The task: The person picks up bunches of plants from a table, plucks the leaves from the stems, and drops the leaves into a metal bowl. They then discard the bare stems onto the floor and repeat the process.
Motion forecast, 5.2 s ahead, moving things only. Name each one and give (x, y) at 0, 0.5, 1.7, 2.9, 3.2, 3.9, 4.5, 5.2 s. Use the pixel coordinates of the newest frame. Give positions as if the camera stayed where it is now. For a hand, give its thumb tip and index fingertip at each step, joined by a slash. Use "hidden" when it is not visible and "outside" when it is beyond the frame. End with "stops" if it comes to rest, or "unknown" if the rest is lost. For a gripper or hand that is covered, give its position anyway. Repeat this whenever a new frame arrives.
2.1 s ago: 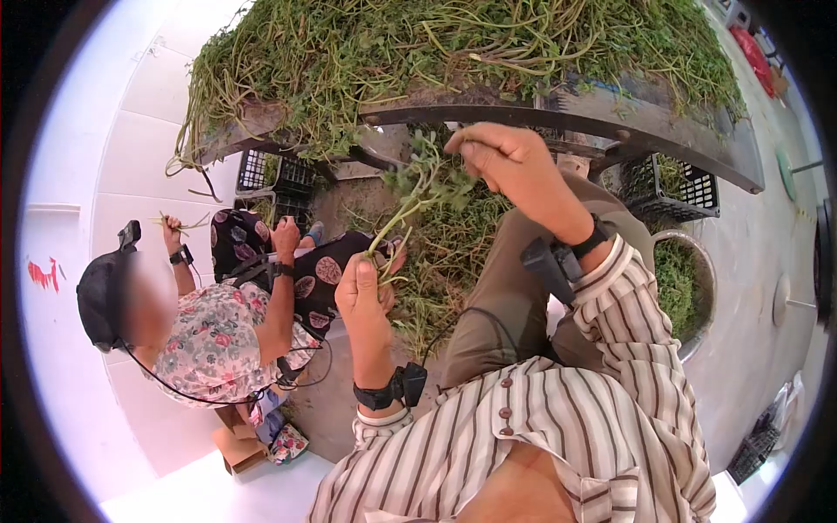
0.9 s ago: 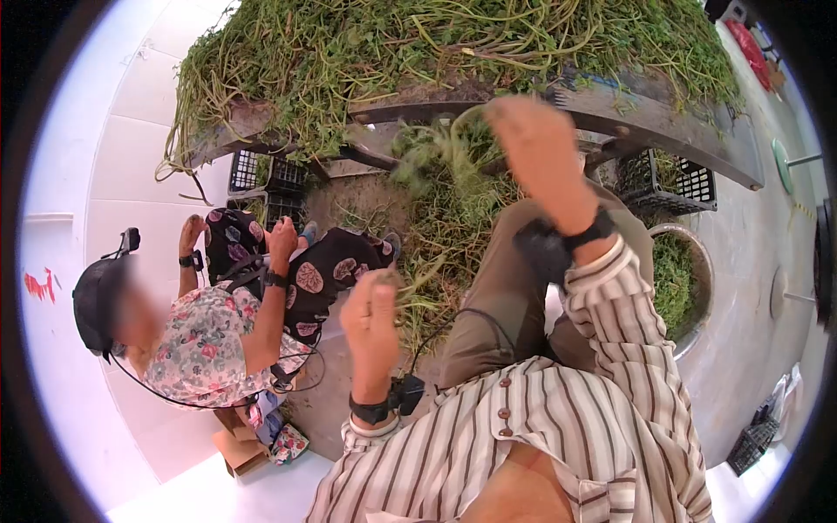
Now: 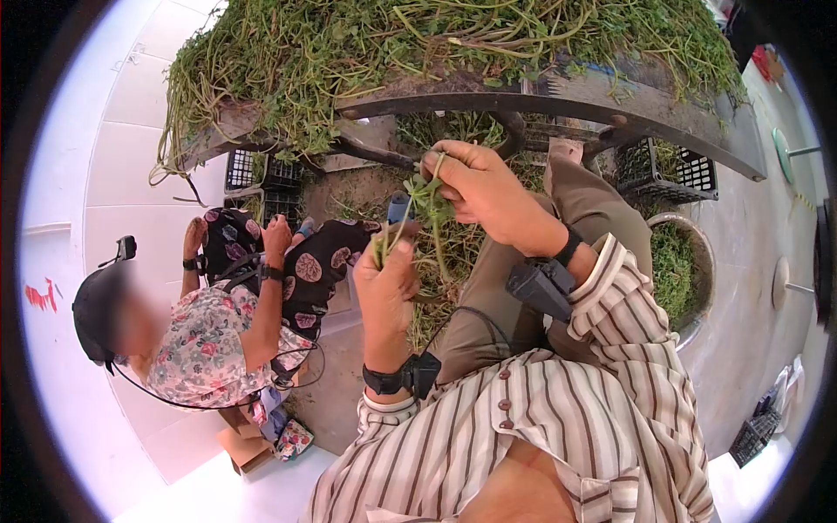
bunch of green plant stems: (391, 245) (410, 238) (373, 261) (397, 258) (363, 286) (396, 273) (394, 261) (371, 257)
handful of green leaves: (428, 196) (416, 204) (434, 209) (428, 175) (427, 169) (430, 260) (428, 254) (440, 155)
left hand: (404, 243)/(406, 232) (432, 234)/(433, 241) (371, 268)/(382, 286) (403, 264)/(407, 278) (368, 292)/(375, 302) (406, 273)/(408, 281) (406, 267)/(406, 272) (383, 254)/(387, 263)
right hand: (429, 161)/(433, 182) (420, 170)/(422, 190) (428, 181)/(421, 196) (425, 216)/(426, 208) (431, 157)/(445, 160) (417, 239)/(386, 222) (412, 235)/(389, 225) (447, 139)/(430, 137)

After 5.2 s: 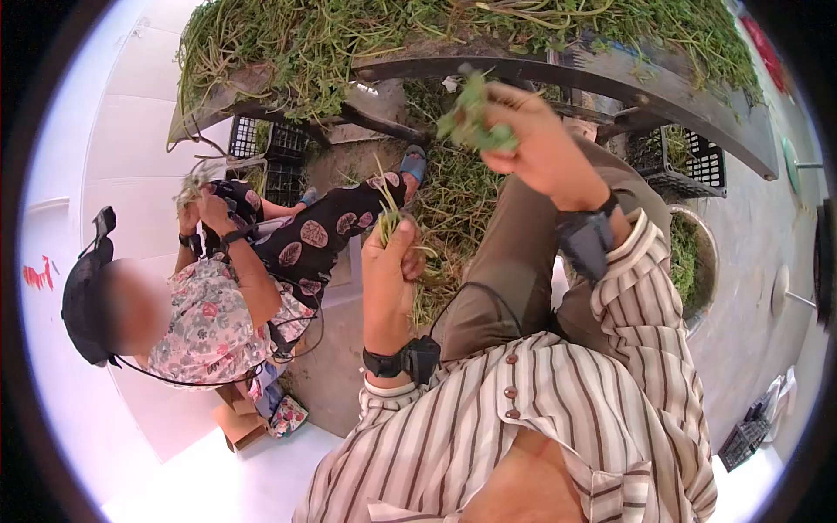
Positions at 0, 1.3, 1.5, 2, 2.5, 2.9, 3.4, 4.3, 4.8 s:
bunch of green plant stems: (390, 224) (408, 231) (411, 228) (408, 232) (407, 226) (411, 218) (408, 208) (404, 214) (410, 211)
handful of green leaves: (473, 120) (740, 209) (721, 262) hidden hidden hidden hidden hidden hidden
left hand: (402, 221)/(406, 230) (375, 202)/(390, 208) (375, 202)/(387, 199) (372, 205)/(387, 196) (378, 205)/(394, 183) (380, 191)/(398, 169) (397, 188)/(414, 164) (377, 184)/(400, 162) (387, 185)/(413, 170)
right hand: (482, 104)/(463, 101) (734, 213)/(738, 188) (738, 273)/(751, 262) (587, 183)/(577, 165) (412, 205)/(410, 199) (432, 176)/(425, 171) (425, 200)/(426, 192) (433, 223)/(438, 210) (434, 232)/(443, 218)

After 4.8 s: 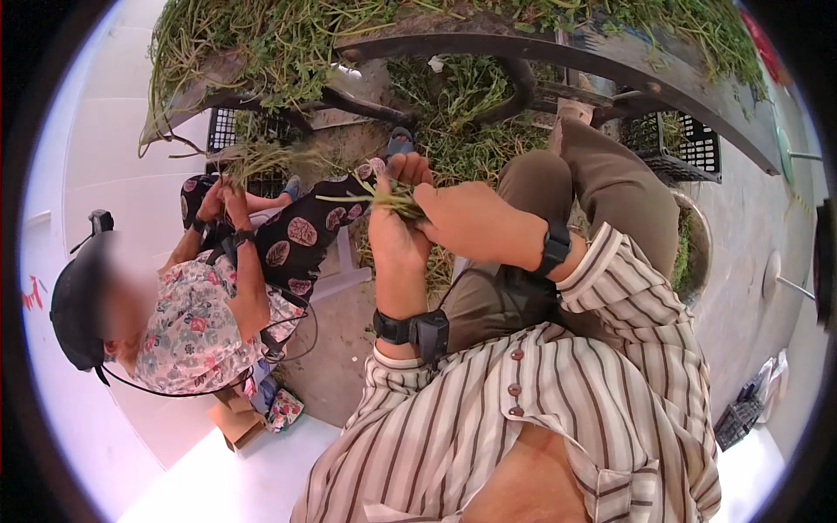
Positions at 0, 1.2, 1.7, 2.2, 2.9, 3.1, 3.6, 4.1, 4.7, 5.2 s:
bunch of green plant stems: (399, 201) (501, 127) (718, 256) (696, 149) hidden hidden hidden hidden hidden hidden
single long plant sprig: hidden hidden hidden hidden hidden hidden hidden hidden outside (417, 109)
left hand: (373, 175)/(401, 158) (365, 206)/(376, 199) (394, 205)/(386, 182) (391, 202)/(381, 178) (391, 183)/(393, 163) (393, 123)/(401, 104) outside outside (320, 23)/(341, 18) (377, 125)/(395, 135)
right hand: (426, 225)/(436, 209) (517, 142)/(518, 172) (722, 253)/(715, 250) (717, 173)/(704, 165) (531, 7)/(505, 24) (540, 28)/(522, 41) (569, 27)/(551, 36) (567, 29)/(551, 38) (524, 38)/(508, 55) (453, 86)/(433, 78)

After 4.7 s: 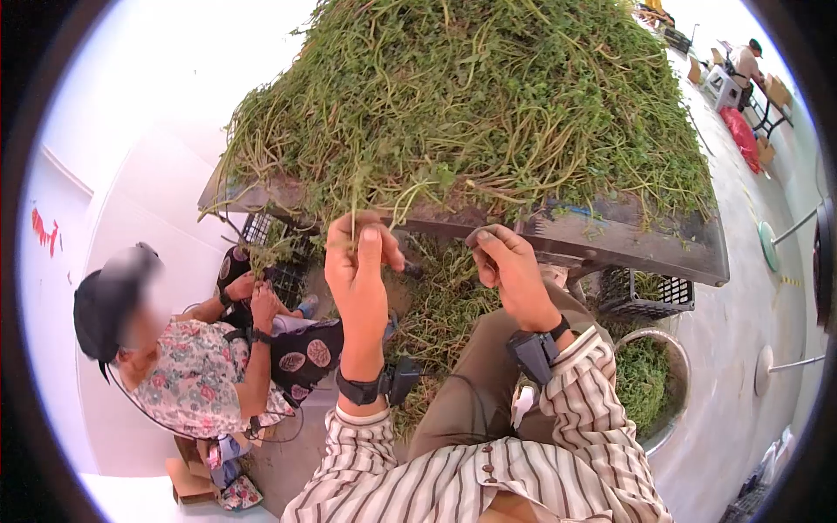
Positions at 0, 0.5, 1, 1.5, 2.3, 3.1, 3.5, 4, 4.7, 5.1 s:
single long plant sprig: (399, 203) (412, 279) (420, 289) (389, 306) (381, 279) (372, 264) (407, 261) (405, 245) (575, 349) (664, 356)
left hand: (366, 226)/(376, 220) (386, 285)/(396, 293) (414, 294)/(412, 297) (370, 290)/(385, 301) (393, 291)/(405, 296) (362, 265)/(383, 270) (402, 271)/(411, 284) (410, 296)/(414, 310) (534, 378)/(530, 377) (538, 372)/(542, 354)
right hand: (485, 233)/(474, 246) (434, 269)/(424, 260) (431, 291)/(427, 284) (426, 292)/(419, 284) (413, 310)/(422, 313) (434, 318)/(442, 319) (460, 317)/(462, 319) (659, 337)/(665, 324) (591, 370)/(574, 356) (668, 353)/(656, 355)

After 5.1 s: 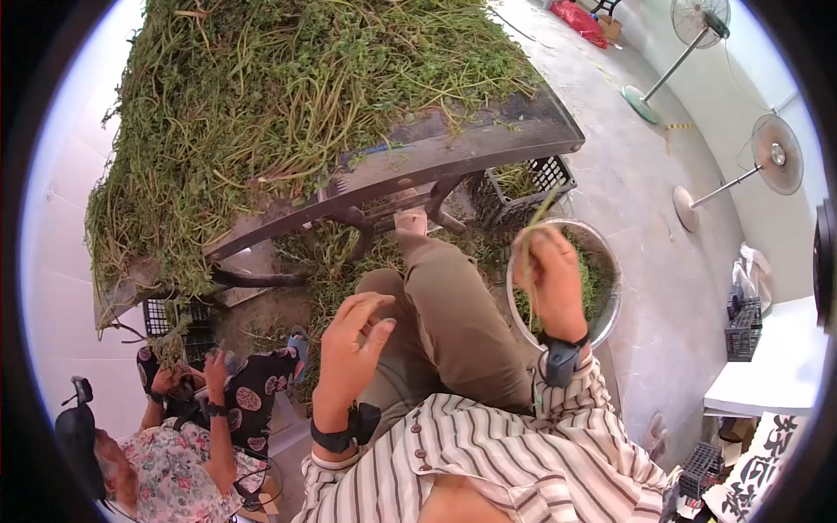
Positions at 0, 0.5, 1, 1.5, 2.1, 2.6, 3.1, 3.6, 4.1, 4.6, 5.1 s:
bunch of leafy green plants: hidden (305, 141) (298, 136) (275, 122) (282, 141) (284, 132) (275, 139) (297, 120) (270, 144) (310, 130) (341, 115)
small clump of leafy stems: hidden hidden hidden hidden hidden hidden (210, 154) (127, 219) hidden hidden hidden
small clump of leafy stems: hidden hidden hidden hidden hidden hidden hidden hidden (233, 138) (194, 165) (147, 147)
left hand: (390, 321)/(388, 302) (334, 304)/(331, 284) (274, 193)/(263, 169) (244, 158)/(239, 159) (269, 211)/(264, 192) (261, 181)/(271, 195) (236, 162)/(248, 166) (143, 191)/(146, 191) (266, 164)/(270, 162) (223, 161)/(227, 169) (176, 154)/(183, 165)
right hand: (531, 237)/(517, 245) (552, 183)/(547, 184) (285, 250)/(278, 267) (312, 161)/(299, 167) (281, 171)/(276, 189) (286, 180)/(276, 185) (280, 180)/(274, 190) (302, 160)/(302, 173) (272, 191)/(273, 200) (295, 159)/(289, 181) (323, 141)/(318, 165)

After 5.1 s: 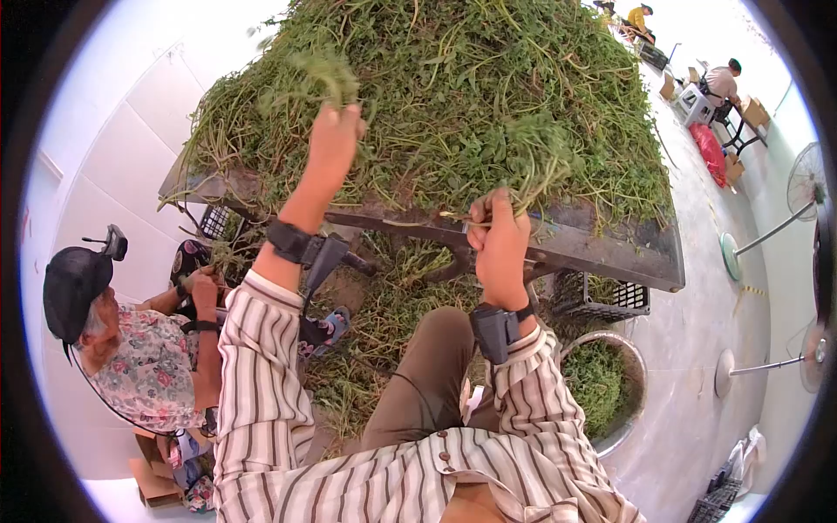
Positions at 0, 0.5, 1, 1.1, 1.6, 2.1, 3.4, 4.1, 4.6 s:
bunch of leafy green plants: (534, 177) (503, 169) (449, 165) (431, 159) (352, 192) (377, 199) (295, 233) (349, 238) (314, 264)
left hand: (354, 107)/(354, 121) (435, 175)/(425, 155) (427, 202)/(428, 208) (396, 188)/(408, 192) (362, 222)/(363, 221) (374, 245)/(379, 238) (294, 272)/(294, 268) (351, 283)/(353, 282) (296, 310)/(299, 303)
right hand: (507, 189)/(491, 207) (459, 200)/(458, 210) (407, 235)/(412, 223) (400, 234)/(402, 219) (405, 218)/(398, 228) (392, 231)/(387, 237) (485, 189)/(486, 197) (368, 272)/(372, 271) (498, 185)/(500, 195)

